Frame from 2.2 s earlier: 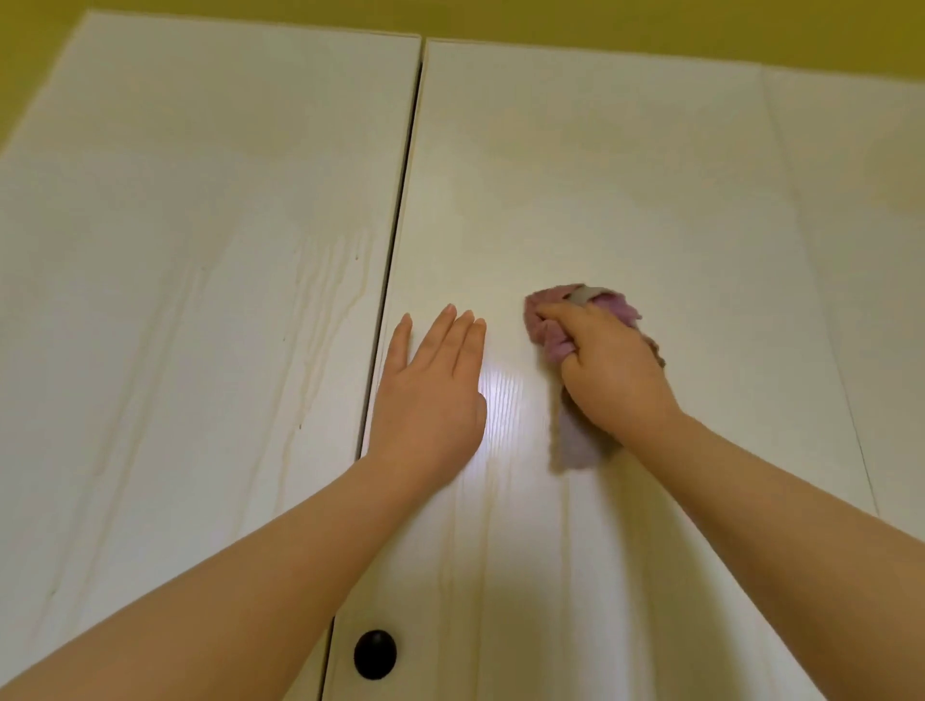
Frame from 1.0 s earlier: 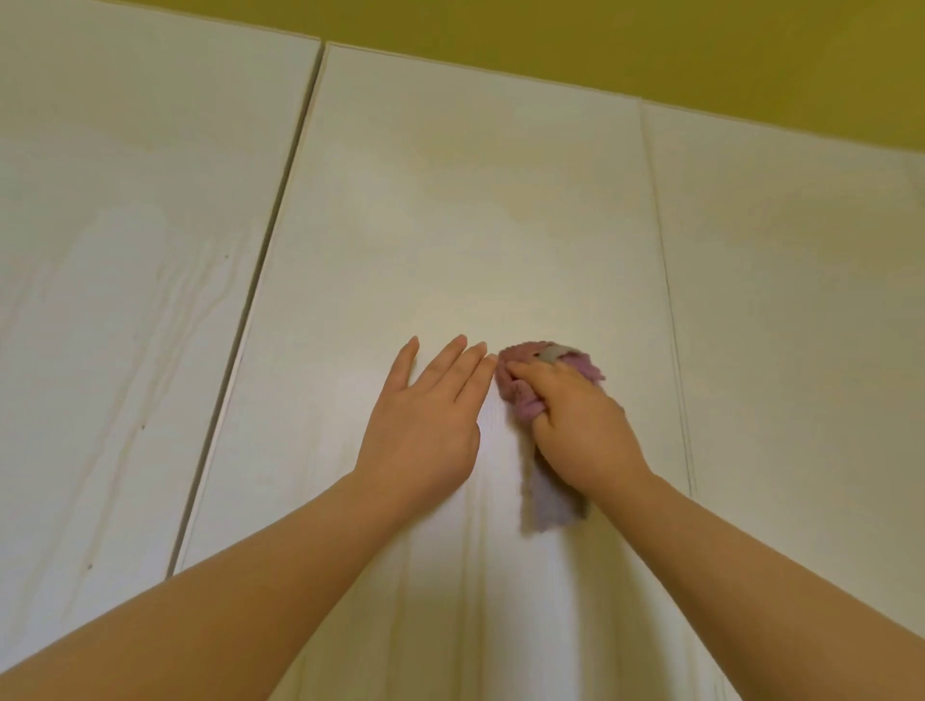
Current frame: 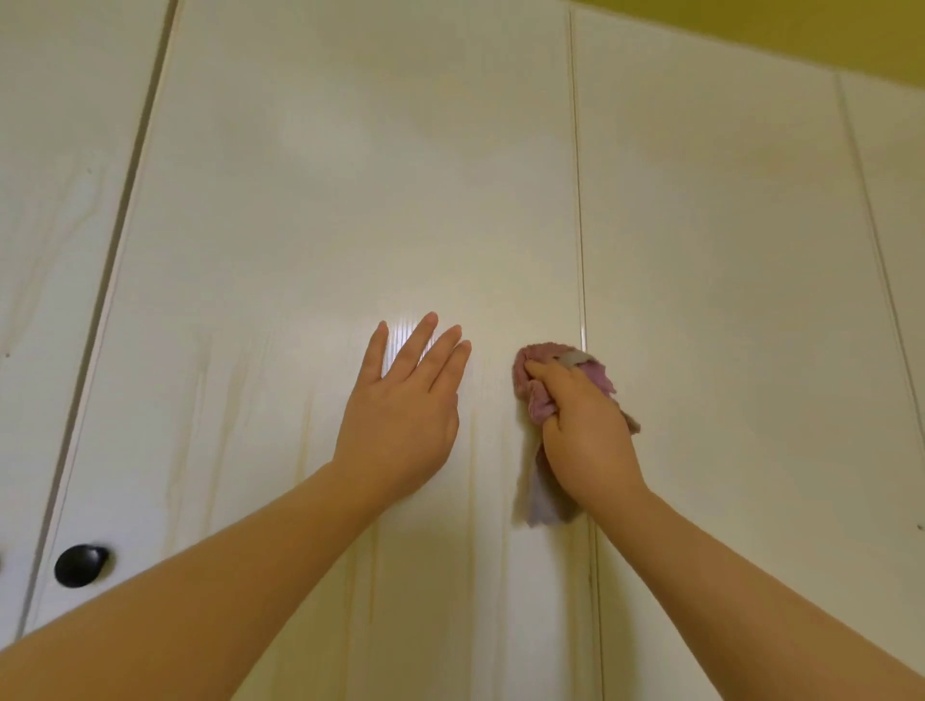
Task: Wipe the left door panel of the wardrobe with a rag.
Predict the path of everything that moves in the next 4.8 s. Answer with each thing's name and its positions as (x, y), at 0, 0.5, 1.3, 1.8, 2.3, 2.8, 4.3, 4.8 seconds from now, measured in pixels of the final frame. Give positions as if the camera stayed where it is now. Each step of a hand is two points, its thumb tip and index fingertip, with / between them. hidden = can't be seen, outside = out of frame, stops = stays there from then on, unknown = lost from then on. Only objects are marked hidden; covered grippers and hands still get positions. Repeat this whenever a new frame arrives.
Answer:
pink and grey rag: (561, 390) (560, 443) (478, 441) (417, 344) (389, 399) (313, 399) (276, 367) (240, 459)
left hand: (445, 387)/(446, 345) (443, 415)/(438, 356) (360, 427)/(340, 359) (327, 423)/(319, 363) (315, 420)/(316, 365) (177, 436)/(172, 383) (143, 440)/(142, 384) (134, 461)/(141, 397)
right hand: (546, 387)/(515, 370) (542, 455)/(512, 407) (461, 455)/(438, 427) (390, 340)/(374, 330) (357, 406)/(344, 395) (286, 401)/(285, 407) (230, 395)/(225, 396) (218, 502)/(193, 495)

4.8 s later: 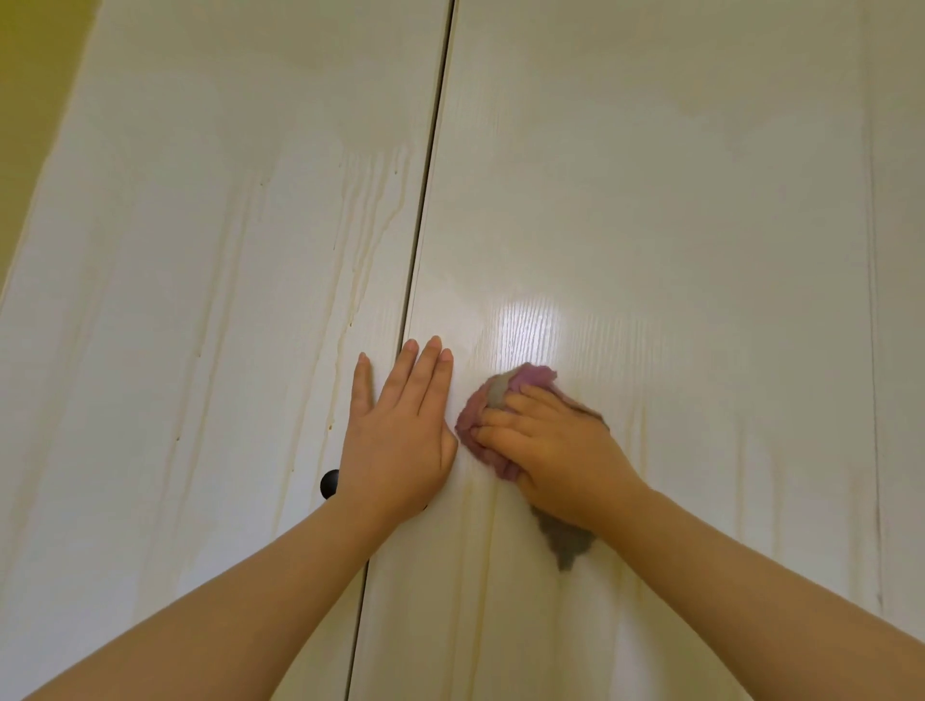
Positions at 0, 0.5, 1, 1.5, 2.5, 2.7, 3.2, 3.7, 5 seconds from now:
pink and grey rag: (520, 419) (571, 364) (515, 402) (466, 362) (528, 427) (518, 424) (521, 479) (553, 405) (672, 394)
left hand: (437, 412)/(428, 360) (431, 428)/(426, 376) (430, 433)/(411, 368) (404, 413)/(391, 342) (428, 454)/(424, 426) (426, 461)/(425, 460) (423, 478)/(420, 490) (421, 476)/(409, 504) (509, 426)/(517, 384)
right hand: (509, 454)/(480, 446) (540, 385)/(516, 377) (490, 424)/(467, 423) (444, 379)/(423, 381) (499, 458)/(480, 446) (504, 451)/(482, 443) (486, 499)/(477, 511) (538, 444)/(516, 440) (646, 414)/(615, 391)

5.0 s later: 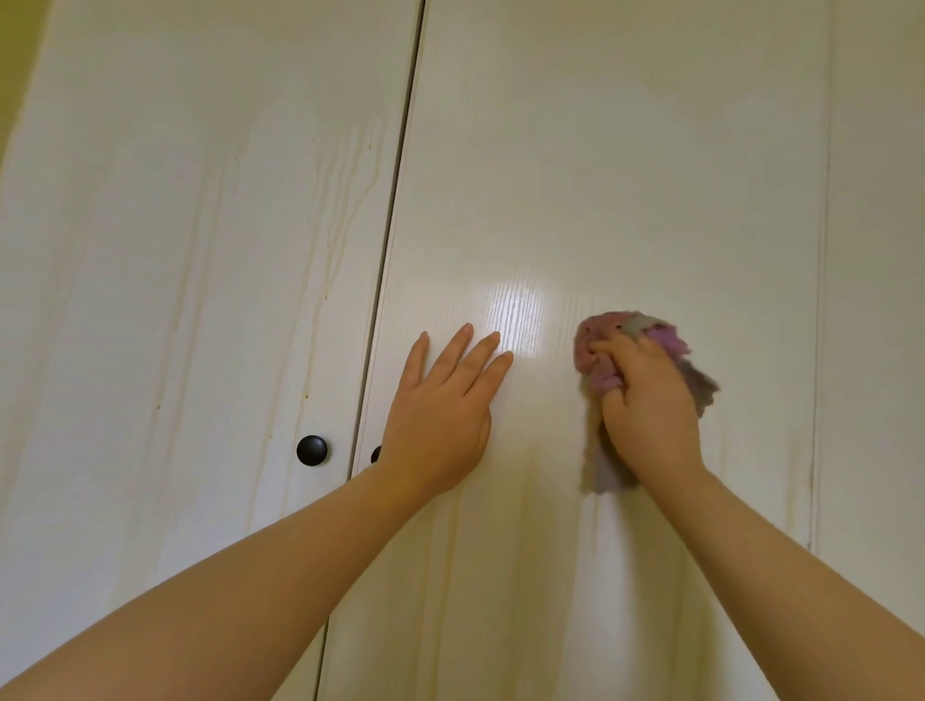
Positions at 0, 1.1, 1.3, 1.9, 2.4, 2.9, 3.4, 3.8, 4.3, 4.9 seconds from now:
pink and grey rag: (630, 364) (684, 425) (767, 390) (766, 473) (791, 466) (782, 462) (718, 505) (699, 498) (775, 466) (763, 541)
left hand: (478, 394)/(488, 355) (573, 409)/(589, 366) (604, 408)/(619, 367) (651, 436)/(663, 395) (653, 441)/(670, 398) (628, 447)/(643, 403) (649, 466)/(626, 417) (631, 467)/(625, 419) (667, 495)/(666, 442) (660, 526)/(656, 471)
right hand: (606, 382)/(579, 362) (665, 440)/(632, 411) (756, 403)/(723, 380) (755, 481)/(722, 455) (788, 467)/(754, 448) (774, 474)/(741, 446) (698, 517)/(666, 478) (672, 526)/(647, 477) (766, 485)/(729, 434) (755, 555)/(716, 505)

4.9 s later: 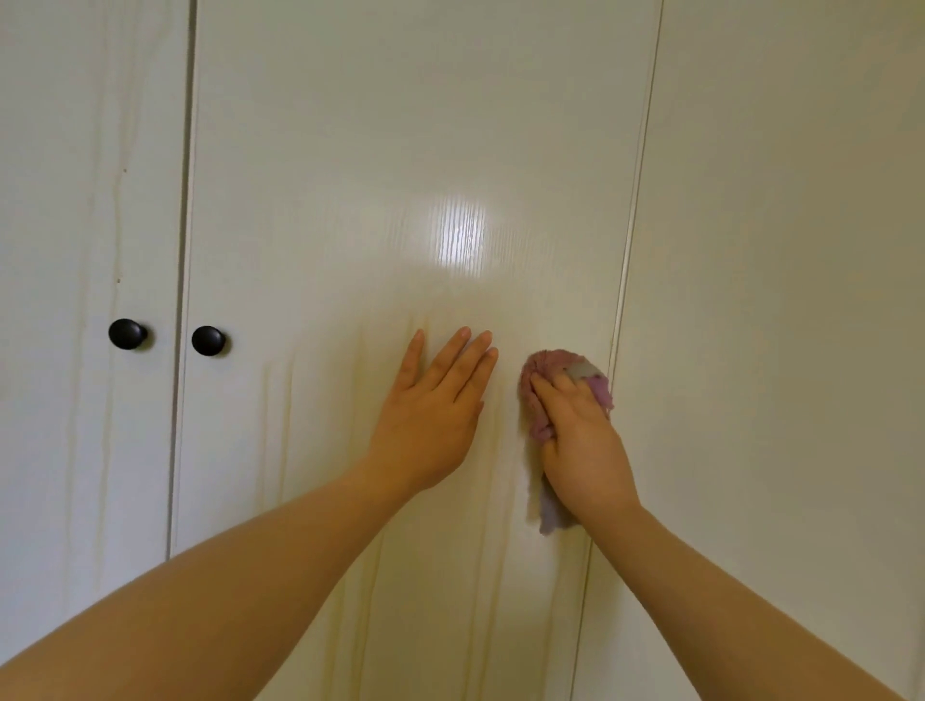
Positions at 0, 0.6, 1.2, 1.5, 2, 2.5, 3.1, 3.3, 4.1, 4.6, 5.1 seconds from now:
pink and grey rag: (562, 399) (491, 345) (425, 354) (354, 356) (323, 310) (307, 377) (402, 335) (410, 384) (527, 355) (550, 425) (589, 422)
left hand: (475, 390)/(481, 345) (383, 356)/(391, 311) (295, 331)/(307, 285) (230, 325)/(239, 291) (192, 334)/(222, 306) (218, 349)/(237, 300) (275, 356)/(293, 311) (307, 365)/(328, 323) (401, 389)/(421, 341) (482, 423)/(477, 360) (507, 430)/(496, 368)
right hand: (552, 410)/(532, 373) (483, 358)/(461, 338) (413, 374)/(398, 350) (337, 379)/(326, 360) (298, 333)/(296, 323) (274, 405)/(263, 377) (380, 351)/(370, 321) (401, 398)/(387, 375) (523, 372)/(504, 329) (540, 446)/(523, 396) (583, 436)/(564, 388)

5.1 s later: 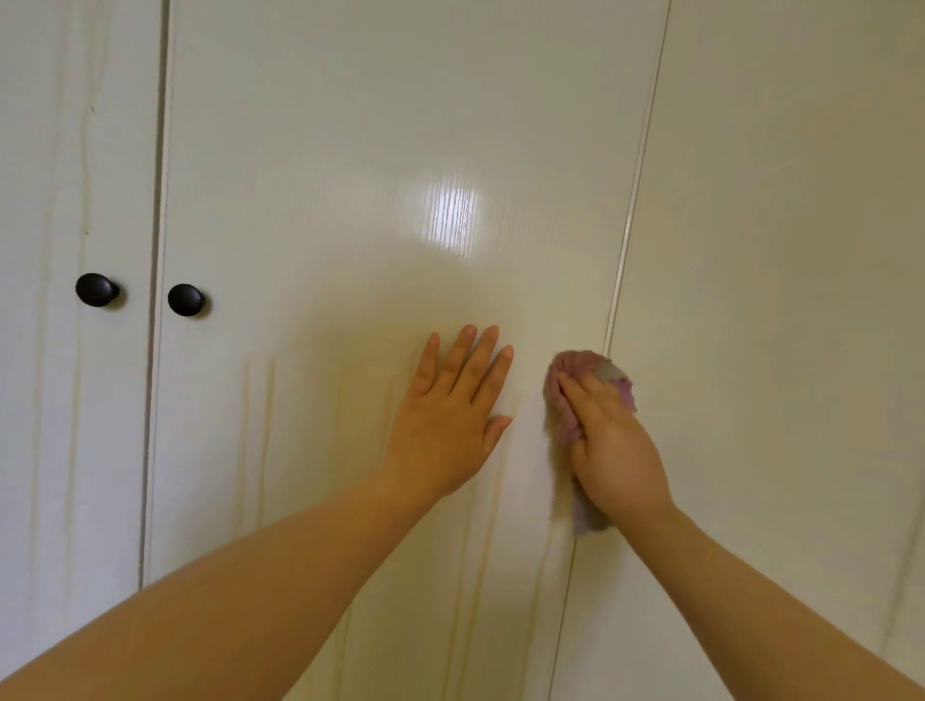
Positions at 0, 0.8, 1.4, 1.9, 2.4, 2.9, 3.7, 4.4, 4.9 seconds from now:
pink and grey rag: (587, 400) (586, 461) (532, 410) (486, 436) (449, 390) (375, 396) (276, 401) (276, 375) (309, 391)
left hand: (503, 406)/(493, 343) (478, 426)/(479, 366) (437, 429)/(438, 368) (400, 428)/(396, 366) (342, 409)/(337, 341) (280, 405)/(270, 341) (208, 417)/(204, 346) (240, 372)/(251, 344) (302, 425)/(304, 369)
right hand: (581, 413)/(562, 365) (577, 490)/(559, 447) (506, 434)/(499, 385) (470, 461)/(458, 416) (432, 410)/(417, 379) (343, 419)/(339, 404) (242, 432)/(244, 406) (237, 404)/(248, 324) (350, 386)/(350, 336)

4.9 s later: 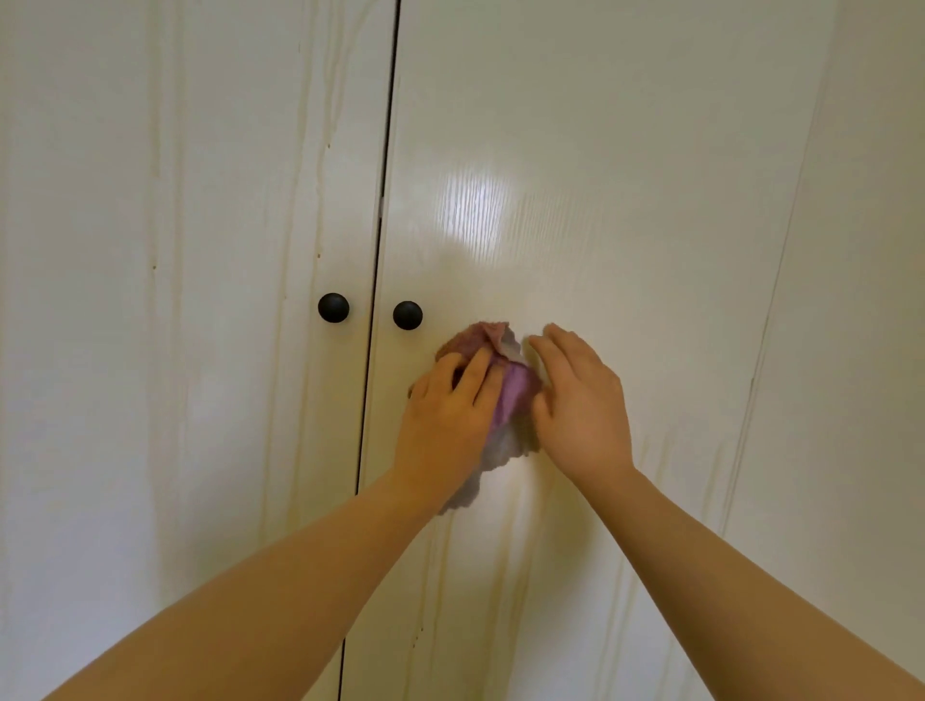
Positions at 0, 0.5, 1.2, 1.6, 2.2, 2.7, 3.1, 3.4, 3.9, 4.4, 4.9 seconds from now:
pink and grey rag: (487, 393) (456, 423) (477, 450) (514, 454) (596, 447) (644, 456) (648, 434) (667, 465) (675, 403) (676, 469) (610, 444)
left hand: (481, 423)/(484, 373) (460, 443)/(479, 415) (489, 487)/(514, 452) (514, 486)/(544, 454) (598, 475)/(627, 445) (636, 480)/(653, 459) (639, 459)/(664, 436) (671, 498)/(686, 472) (684, 441)/(693, 408) (677, 502)/(694, 479) (601, 472)/(619, 451)
right hand: (547, 390)/(534, 344) (575, 417)/(558, 366) (621, 439)/(607, 391) (661, 442)/(641, 391) (733, 434)/(703, 388) (764, 437)/(740, 370) (769, 452)/(762, 389) (787, 461)/(742, 437) (782, 458)/(757, 408) (748, 474)/(744, 426) (761, 496)/(744, 437)

